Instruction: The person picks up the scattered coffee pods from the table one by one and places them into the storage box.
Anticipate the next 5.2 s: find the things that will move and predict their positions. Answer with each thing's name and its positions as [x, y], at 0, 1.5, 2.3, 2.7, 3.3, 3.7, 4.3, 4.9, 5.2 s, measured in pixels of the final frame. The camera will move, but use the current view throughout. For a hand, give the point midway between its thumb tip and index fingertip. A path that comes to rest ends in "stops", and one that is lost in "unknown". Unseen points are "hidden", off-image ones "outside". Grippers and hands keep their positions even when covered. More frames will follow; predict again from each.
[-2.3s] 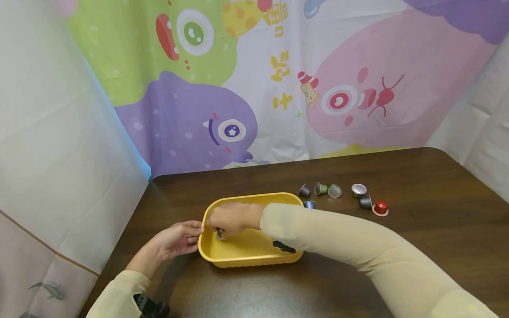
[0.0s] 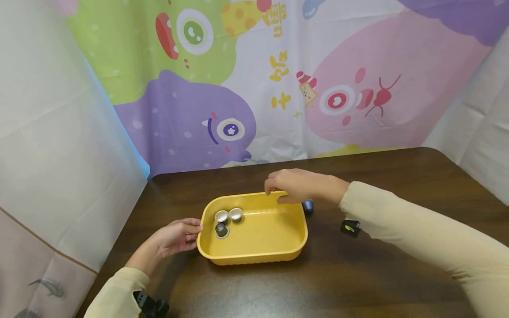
blue coffee pod: [308, 207] [308, 207] [312, 205] [314, 203] [314, 201] [314, 199] [312, 193] [302, 187] [295, 186]
right hand: [269, 198] [300, 205] [302, 205] [304, 202] [305, 201] [306, 198] [303, 193] [294, 187] [287, 186]

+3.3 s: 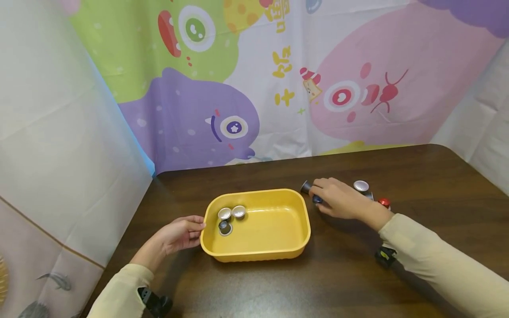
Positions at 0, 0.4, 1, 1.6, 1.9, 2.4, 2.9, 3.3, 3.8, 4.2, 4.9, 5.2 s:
blue coffee pod: [317, 200] [317, 197] [315, 191] [304, 185] [297, 185] [282, 185] [269, 189] [258, 191] [246, 199] [237, 204] [235, 220] [236, 223]
right hand: [309, 199] [309, 196] [306, 191] [297, 185] [290, 185] [275, 186] [263, 190] [253, 193] [243, 201] [235, 204] [232, 218] [234, 220]

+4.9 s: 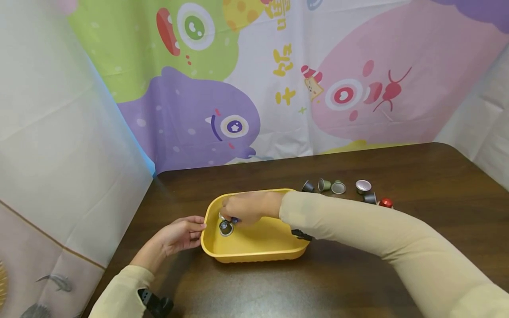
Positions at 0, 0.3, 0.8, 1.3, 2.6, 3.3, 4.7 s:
right hand: [233, 218] [234, 221] [234, 220] [235, 215] [283, 198] [317, 191] [372, 198]

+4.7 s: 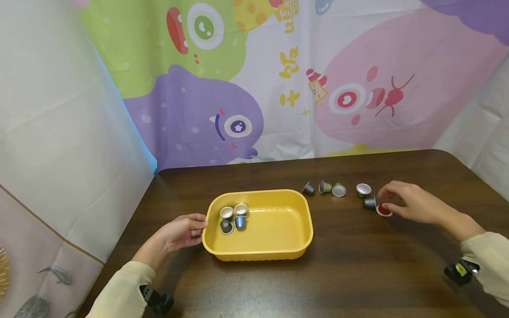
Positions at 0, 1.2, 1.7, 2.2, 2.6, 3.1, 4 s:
red coffee pod: [384, 209] [388, 206] [376, 206] [365, 207] [358, 206] [347, 203] [333, 195]
right hand: [372, 201] [373, 205] [362, 206] [353, 207] [345, 206] [336, 203] [323, 195]

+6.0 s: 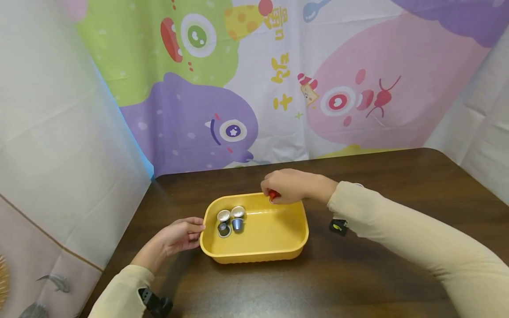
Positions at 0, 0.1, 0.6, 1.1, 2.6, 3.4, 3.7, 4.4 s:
red coffee pod: [274, 195] [270, 196] [256, 202] [251, 211] [251, 218] stops
right hand: [267, 196] [265, 197] [253, 202] [249, 209] [243, 209] [250, 209] [258, 208] [275, 202]

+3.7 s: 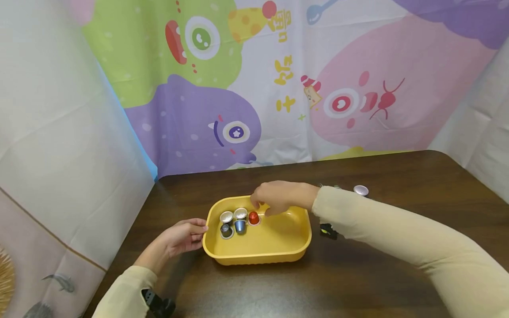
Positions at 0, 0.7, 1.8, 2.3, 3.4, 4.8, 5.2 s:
dark gray coffee pod: hidden hidden hidden hidden [366, 205] [353, 213] [345, 212]
right hand: [260, 209] [278, 204] [320, 198] [338, 198] [357, 204] [343, 210] [334, 207]

